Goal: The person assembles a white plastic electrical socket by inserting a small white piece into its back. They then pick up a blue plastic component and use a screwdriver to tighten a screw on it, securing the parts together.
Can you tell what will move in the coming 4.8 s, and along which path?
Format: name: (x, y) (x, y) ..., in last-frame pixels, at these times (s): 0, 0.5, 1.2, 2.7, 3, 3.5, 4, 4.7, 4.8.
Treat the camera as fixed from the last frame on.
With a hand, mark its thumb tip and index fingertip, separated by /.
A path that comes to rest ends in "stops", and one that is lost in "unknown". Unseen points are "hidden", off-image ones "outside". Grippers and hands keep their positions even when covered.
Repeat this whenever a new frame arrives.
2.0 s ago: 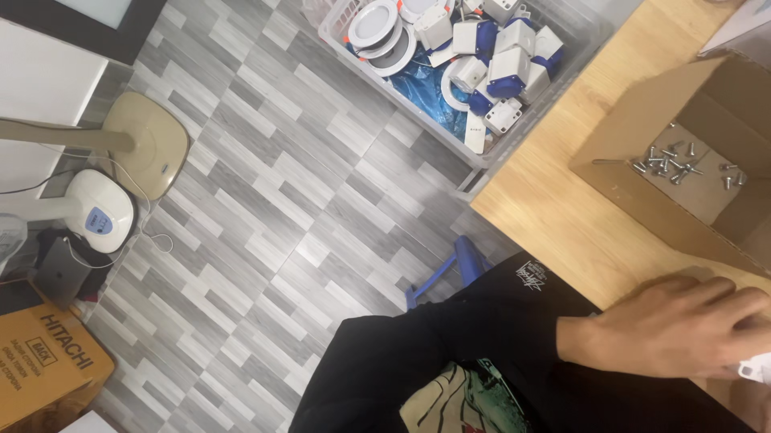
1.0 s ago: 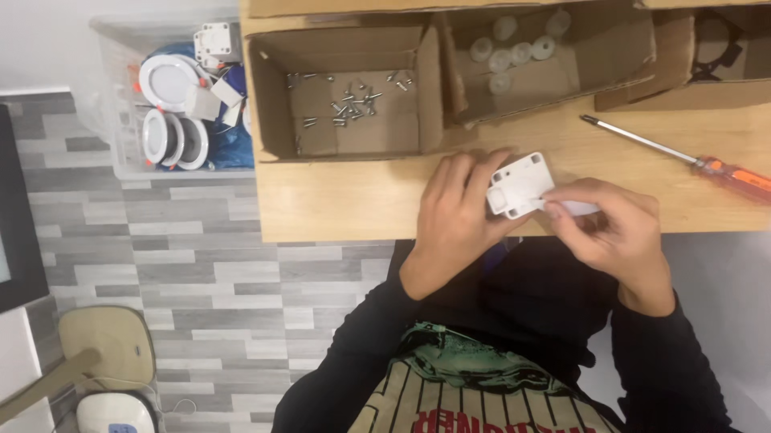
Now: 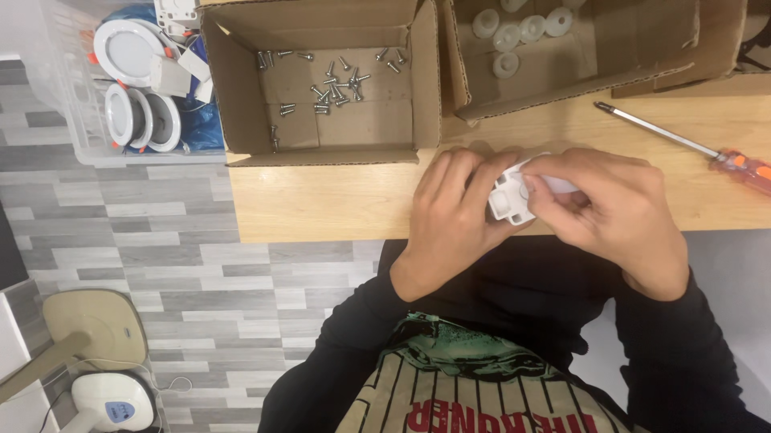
white plastic socket housing: (512, 196) (514, 198) (514, 198) (516, 198) (515, 197) (531, 190) (536, 189) (550, 204) (553, 209)
thin white half-moon plastic piece: (557, 184) (558, 183) (559, 182) (559, 182) (556, 186) (610, 161) (618, 145) (608, 152) (606, 152)
left hand: (548, 205)/(515, 155) (548, 205)/(513, 159) (548, 208)/(514, 159) (549, 200)/(519, 160) (548, 200)/(519, 159) (549, 202)/(520, 153) (550, 216)/(532, 157) (553, 226)/(563, 165) (559, 228)/(570, 169)
right hand: (529, 174)/(528, 173) (529, 176)/(526, 177) (530, 174)/(527, 173) (530, 178)/(530, 176) (529, 180)/(529, 180) (581, 161)/(579, 149) (606, 139)/(602, 134) (597, 154)/(597, 147) (596, 155)/(593, 148)

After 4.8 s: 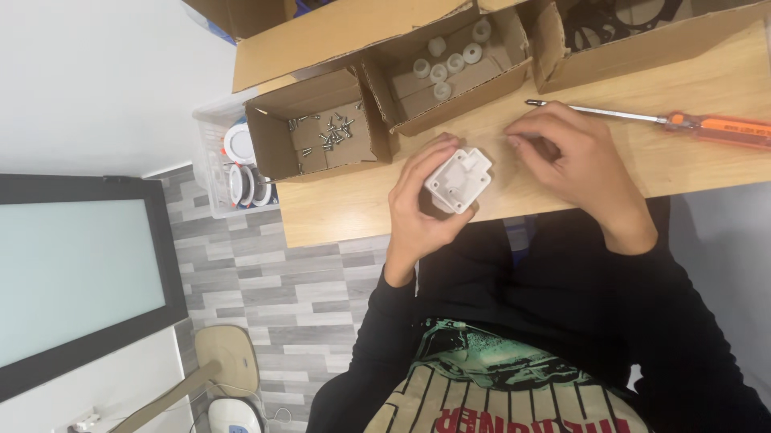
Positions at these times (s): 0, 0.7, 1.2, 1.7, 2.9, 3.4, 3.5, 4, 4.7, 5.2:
thin white half-moon plastic piece: (520, 136) hidden hidden (520, 138) (528, 176) (477, 196) (474, 194) (503, 203) hidden hidden
left hand: (474, 197)/(454, 148) (466, 208)/(430, 145) (470, 213)/(429, 173) (473, 208)/(442, 164) (477, 192)/(459, 155) (478, 192)/(455, 152) (479, 194)/(454, 152) (481, 193)/(455, 155) stops
right hand: (513, 139)/(509, 135) (514, 145)/(505, 140) (509, 142)/(505, 139) (509, 140)/(507, 137) (511, 172)/(517, 166) (460, 189)/(457, 183) (458, 187)/(454, 179) (475, 201)/(474, 200) (467, 203)/(467, 197) (466, 201)/(465, 197)

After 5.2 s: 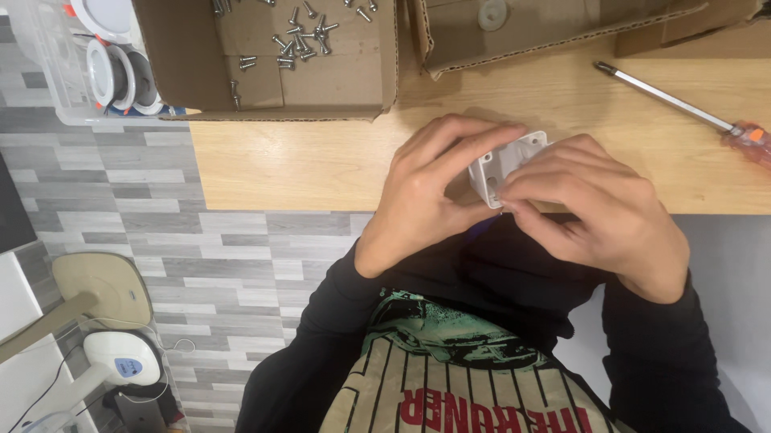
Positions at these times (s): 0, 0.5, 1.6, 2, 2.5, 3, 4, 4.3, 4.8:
white plastic socket housing: (505, 168) (506, 166) (510, 165) (511, 166) (518, 169) (511, 173) (525, 187) stops
left hand: (526, 193)/(519, 130) (522, 187)/(521, 130) (517, 185)/(522, 129) (522, 191)/(523, 129) (521, 189)/(520, 129) (516, 188)/(507, 137) (548, 217)/(513, 141) (548, 206)/(504, 151) (545, 209)/(504, 155)
right hand: (504, 198)/(510, 195) (506, 202)/(506, 194) (510, 206)/(510, 200) (508, 211)/(509, 204) (582, 183)/(595, 179) (570, 190)/(586, 188) (564, 174)/(569, 183) (568, 163)/(560, 180) (575, 159)/(560, 172)

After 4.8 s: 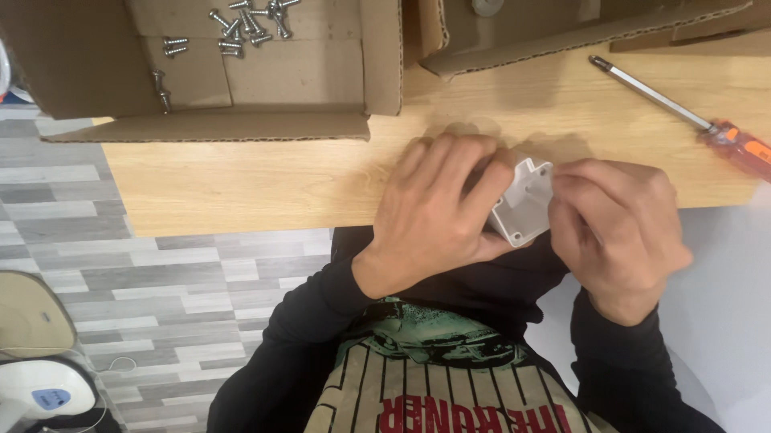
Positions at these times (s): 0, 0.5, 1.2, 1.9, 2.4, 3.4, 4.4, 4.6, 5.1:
white plastic socket housing: (524, 202) (522, 205) (528, 206) (549, 196) outside hidden hidden hidden hidden
thin white half-moon plastic piece: hidden (599, 223) (681, 187) (600, 117) (595, 133) (574, 127) (579, 110) (562, 123) (541, 141)
left hand: (548, 223)/(503, 164) (537, 211)/(501, 175) (539, 228)/(503, 168) (549, 235)/(545, 166) (716, 295)/outside outside (169, 20)/outside (173, 48)/outside (131, 59)/(47, 26)
right hand: (578, 167)/(566, 184) (579, 173)/(567, 186) (626, 162)/(652, 179) (584, 139)/(601, 131) (598, 172)/(609, 165) (577, 151)/(576, 143) (564, 113)/(574, 107) (545, 116)/(560, 120) (558, 142)/(563, 135)

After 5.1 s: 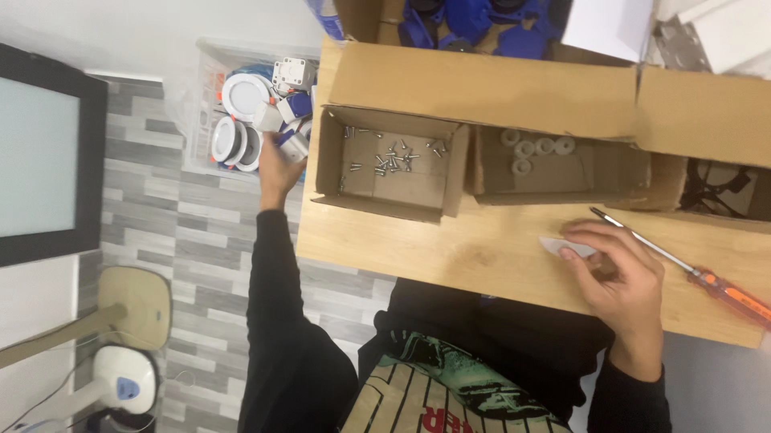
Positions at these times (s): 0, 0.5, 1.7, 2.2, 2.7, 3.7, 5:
white socket with blue cover: (293, 143) (271, 236) (499, 268) (517, 266) (539, 292) (536, 291) (524, 285)
left hand: (315, 156)/(282, 136) (288, 246)/(261, 230) (527, 306)/(504, 275) (512, 297)/(535, 303) (566, 309)/(545, 288) (552, 318)/(544, 286) (532, 288)/(539, 301)
right hand: (566, 246)/(568, 242) (579, 248)/(587, 246) (491, 288)/(523, 246) (488, 294)/(522, 247) (496, 289)/(534, 252) (497, 294)/(529, 254) (490, 293)/(528, 248)

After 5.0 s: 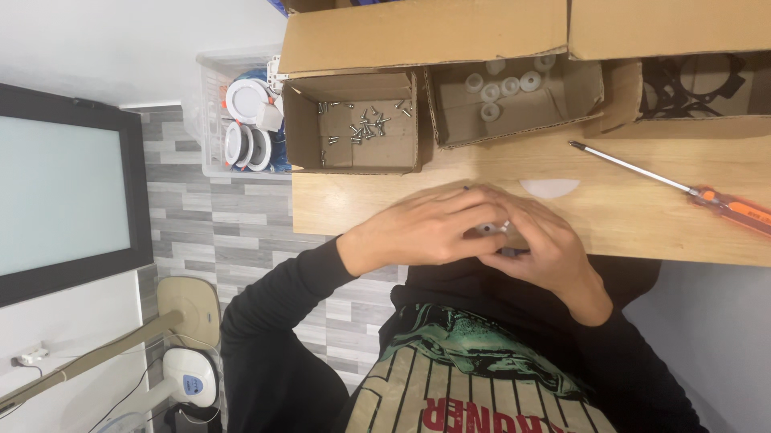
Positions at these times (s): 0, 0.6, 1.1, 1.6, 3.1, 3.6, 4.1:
white socket with blue cover: (494, 229) (495, 226) (473, 219) (487, 245) (466, 207) stops
small round white plastic cap: (487, 227) hidden hidden (458, 76) (458, 76) hidden hidden
orange-handled screwdriver: (687, 189) (687, 189) (687, 189) (687, 189) (654, 279) (620, 268) (618, 270)
left hand: (488, 225)/(499, 237) (505, 248)/(490, 217) (480, 140)/(468, 125) (482, 261)/(498, 259) (497, 240)/(483, 188) (492, 230)/(483, 188) (491, 229)/(483, 189)
right hand: (465, 243)/(490, 191) (469, 240)/(492, 195) (470, 243)/(485, 193) (522, 251)/(550, 199) (747, 310)/(733, 285) (711, 294)/(696, 271) (705, 282)/(653, 276)

